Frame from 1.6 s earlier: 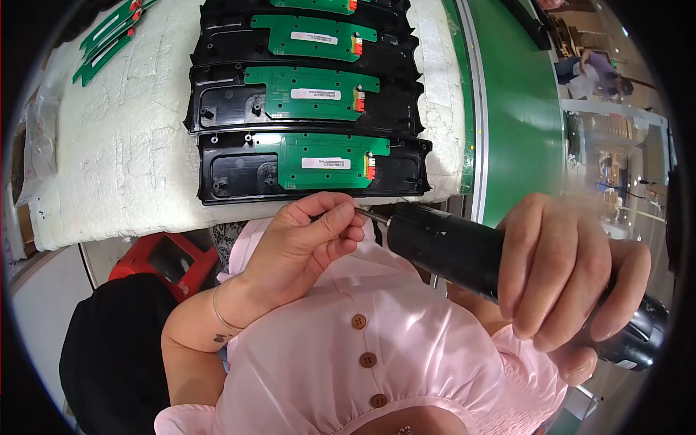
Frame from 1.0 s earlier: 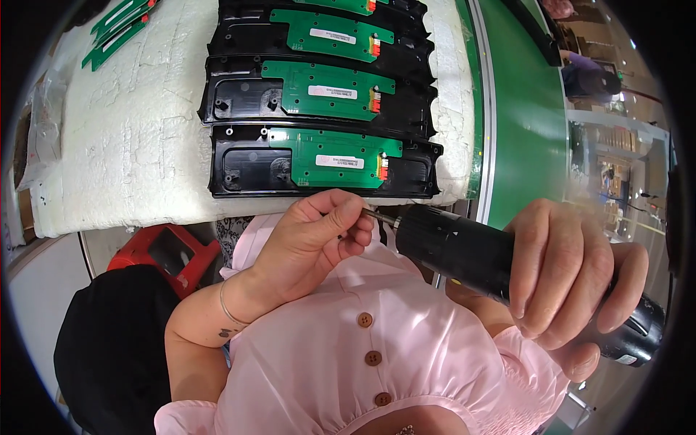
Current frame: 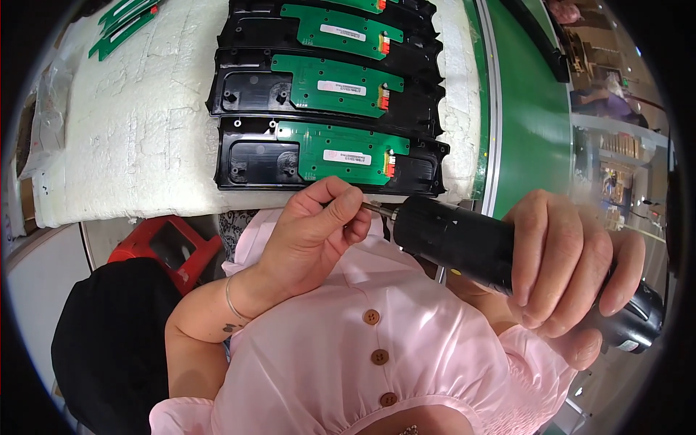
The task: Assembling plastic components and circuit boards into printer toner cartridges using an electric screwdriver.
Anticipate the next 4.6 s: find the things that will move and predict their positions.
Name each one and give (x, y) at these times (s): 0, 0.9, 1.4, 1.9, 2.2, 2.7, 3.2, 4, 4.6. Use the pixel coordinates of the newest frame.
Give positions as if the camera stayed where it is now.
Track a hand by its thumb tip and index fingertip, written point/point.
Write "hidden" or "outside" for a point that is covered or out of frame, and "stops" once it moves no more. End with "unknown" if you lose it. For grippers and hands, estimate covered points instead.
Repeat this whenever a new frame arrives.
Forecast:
black electric screwdriver: (517, 264) (498, 212) (501, 276) (482, 205) (451, 218) (482, 251) (497, 268) (490, 135) (510, 273)
handful of small black screws: hidden (314, 219) (316, 226) (318, 233) (298, 226) hidden hidden (296, 215) hidden
left hand: (345, 189)/(353, 201) (337, 212)/(352, 205) (323, 198)/(342, 197) (311, 186)/(355, 191) (319, 213)/(346, 211) (307, 201)/(325, 195) (317, 188)/(351, 187) (325, 202)/(342, 198) (318, 184)/(339, 187)
right hand: (570, 362)/(603, 303) (492, 274)/(511, 182) (555, 398)/(597, 332) (520, 303)/(538, 172) (429, 311)/(463, 153) (542, 387)/(603, 247) (539, 416)/(613, 319) (490, 159)/(471, 61) (552, 434)/(626, 360)

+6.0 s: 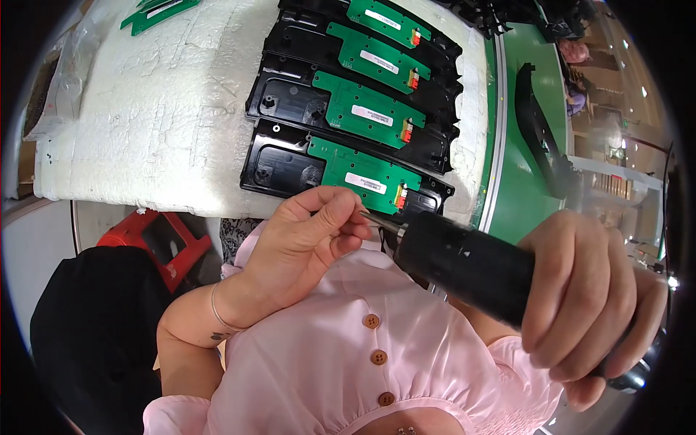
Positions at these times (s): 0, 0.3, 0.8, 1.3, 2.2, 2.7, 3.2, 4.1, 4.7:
black electric screwdriver: (522, 288) (505, 285) (440, 119) (446, 105) (487, 101) (497, 85) stops
black plastic panel with circuit board: (346, 174) (346, 174) (346, 174) (346, 174) (346, 174) (335, 183) (366, 116) (367, 139) (383, 94)
black plastic panel with circuit board: (352, 110) (352, 110) (352, 110) (352, 110) (352, 110) (352, 110) (375, 98) (357, 150) hidden
black plastic panel with circuit board: (362, 58) (362, 58) (362, 58) (362, 58) (362, 58) (362, 58) (362, 58) (362, 58) (357, 18)
black plastic panel with circuit board: (370, 17) (370, 17) (370, 17) (370, 17) (370, 17) (370, 17) (370, 17) (392, 3) outside
left hand: (334, 196)/(354, 201) (345, 202)/(373, 200) (388, 207)/(407, 191) (383, 189)/(405, 191) unknown
right hand: (565, 407)/(615, 343) (550, 406)/(602, 341) (494, 194)/(450, 54) (487, 130)/(464, 36) (494, 97)/(487, 86) (412, 225)/(411, 185) (435, 114)/(441, 87) (410, 50)/(404, 22) (414, 47)/outside

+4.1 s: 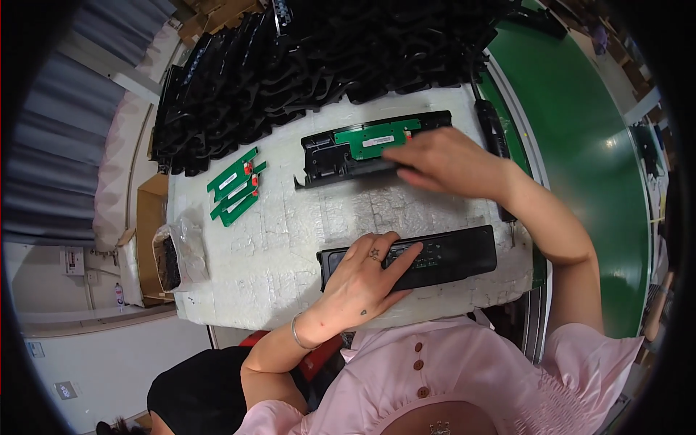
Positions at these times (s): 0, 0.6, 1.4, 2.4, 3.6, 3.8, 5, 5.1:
black plastic panel with circuit board: (411, 259) (400, 232) (487, 227) hidden hidden hidden hidden hidden
black plastic panel with circuit board: (375, 169) (360, 179) hidden hidden hidden hidden hidden hidden
black plastic panel with circuit board: (376, 142) (359, 164) (475, 222) (633, 320) hidden hidden hidden hidden
black plastic panel with buttons: hidden hidden hidden (357, 94) (395, 304) stops
black plastic panel with buttons: hidden hidden hidden (372, 78) (413, 251) (418, 244) (408, 256) (408, 256)
black plastic panel with buttons: hidden hidden hidden hidden (244, 30) (283, 173) (378, 186) (378, 186)
stack of black plastic panels: hidden hidden hidden hidden hidden hidden (443, 48) (395, 10)
left hand: (404, 290)/(417, 246) (327, 222)/(290, 171) (329, 220)/(321, 159) (332, 85)/(332, 76) (400, 296)/(403, 284) (395, 291)/(401, 278) (450, 92)/(424, 74) (405, 29)/(398, 37)
right hand: (410, 176)/(394, 153) (407, 178)/(380, 127) (514, 262)/(500, 191) (623, 180)/(628, 157) outside (299, 111)/(291, 95) (442, 44)/(429, 1) outside

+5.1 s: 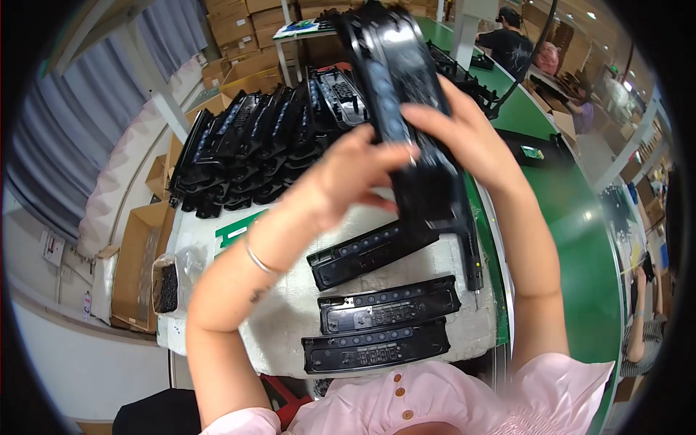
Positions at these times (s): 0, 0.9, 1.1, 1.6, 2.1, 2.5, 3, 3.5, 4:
black plastic panel with buttons: (375, 348) (375, 348) (375, 348) (375, 348) (375, 348) (394, 347) (383, 352) stops
black plastic panel with buttons: (388, 307) (388, 307) (388, 307) (388, 307) (388, 307) (396, 312) (380, 318) stops
black plastic panel with buttons: (375, 250) (375, 250) (369, 257) (387, 282) (381, 289) (377, 283) stops
stack of black plastic panels: (405, 120) (396, 101) (396, 101) hidden hidden hidden hidden hidden hidden
black plastic panel with buttons: hidden (232, 109) (243, 108) (382, 242) stops
green circuit board: (239, 228) (239, 228) (239, 228) (239, 228) (239, 228) (239, 228) (239, 228) (238, 244) hidden
left hand: (411, 144)/(404, 145) (220, 103)/(221, 101) (232, 102)/(237, 85) (363, 228)/(374, 216) (321, 262)/(309, 233) (317, 326)/(309, 291) (274, 311)/(270, 290) (282, 311)/(284, 296) (226, 293)/(252, 277)
right hand: (406, 108)/(398, 87) (327, 180)/(320, 173) (395, 244)/(388, 229) (452, 235)/(446, 218) (442, 243)/(442, 222) (459, 299)/(460, 271) (341, 271)/(326, 241) (258, 250)/(241, 235) (227, 262)/(227, 254)

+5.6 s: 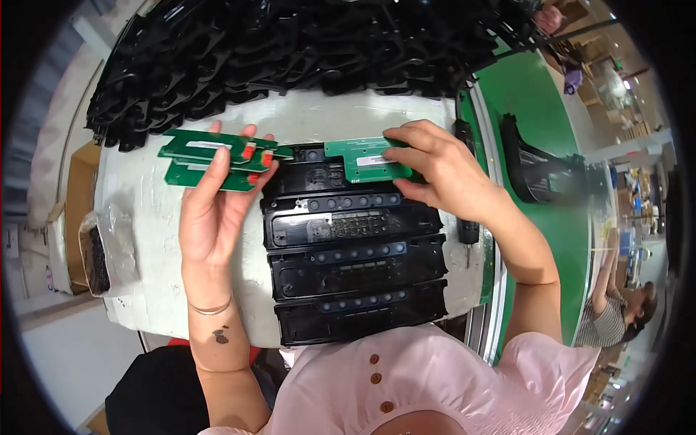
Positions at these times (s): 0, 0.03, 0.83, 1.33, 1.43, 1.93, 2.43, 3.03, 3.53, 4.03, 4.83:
green circuit board: (372, 160) (365, 160) (348, 165) stops
green circuit board: (212, 145) (213, 146) (231, 151) (231, 152) (228, 153) (230, 153) (275, 166) (376, 190) (357, 216) (353, 216) (352, 212)
green circuit board: (207, 157) (207, 158) (226, 161) (226, 162) (224, 163) (224, 164) (267, 191) (222, 147) (252, 155) (247, 156) (241, 153)
green circuit board: (209, 175) (210, 178) (223, 181) (222, 184) (220, 185) (218, 186) (260, 206) (208, 166) (231, 171) (233, 175) (222, 180)
left hand: (219, 149)/(223, 122) (219, 149)/(225, 124) (239, 148)/(249, 133) (241, 151)/(246, 135) (242, 151)/(245, 134) (239, 153)/(245, 132) (320, 213)/(287, 127) (222, 140)/(227, 125) (249, 145)/(253, 130) (251, 147)/(255, 129) (246, 156)/(244, 114)
right hand: (407, 176)/(396, 150) (402, 178)/(390, 151) (393, 176)/(389, 161) (391, 174)/(389, 164) (393, 175)/(389, 164) (380, 175)/(376, 164) (332, 201)/(343, 170) (421, 214)/(415, 184) (399, 238)/(392, 211) (394, 236)/(389, 212) (398, 228)/(392, 208)

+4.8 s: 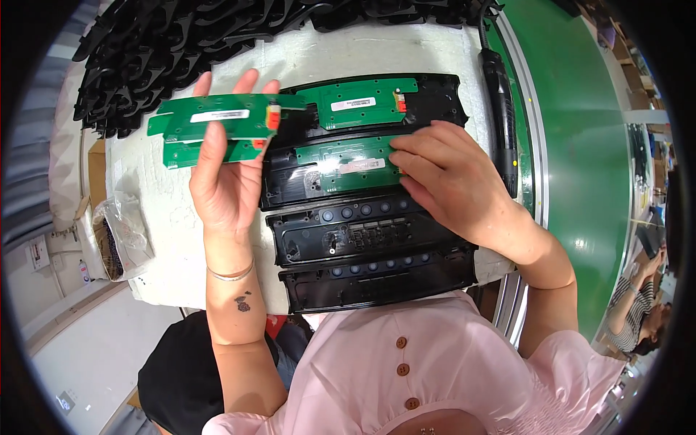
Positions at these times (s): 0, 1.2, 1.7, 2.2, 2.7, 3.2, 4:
green circuit board: (221, 115) (375, 224) (377, 221) (377, 219) (378, 230) stops
green circuit board: (212, 147) (264, 120) (248, 126) (284, 135) (324, 147) (410, 262) (385, 258)
left hand: (211, 120)/(216, 74) (236, 114)/(268, 84) (224, 114)/(264, 83) unknown
right hand: (415, 181)/(406, 158) (419, 255)/(407, 228) (430, 241)/(423, 221) (432, 237)/(426, 222) (379, 223)/(382, 183) (438, 301)/(435, 278) (431, 288)/(427, 274)

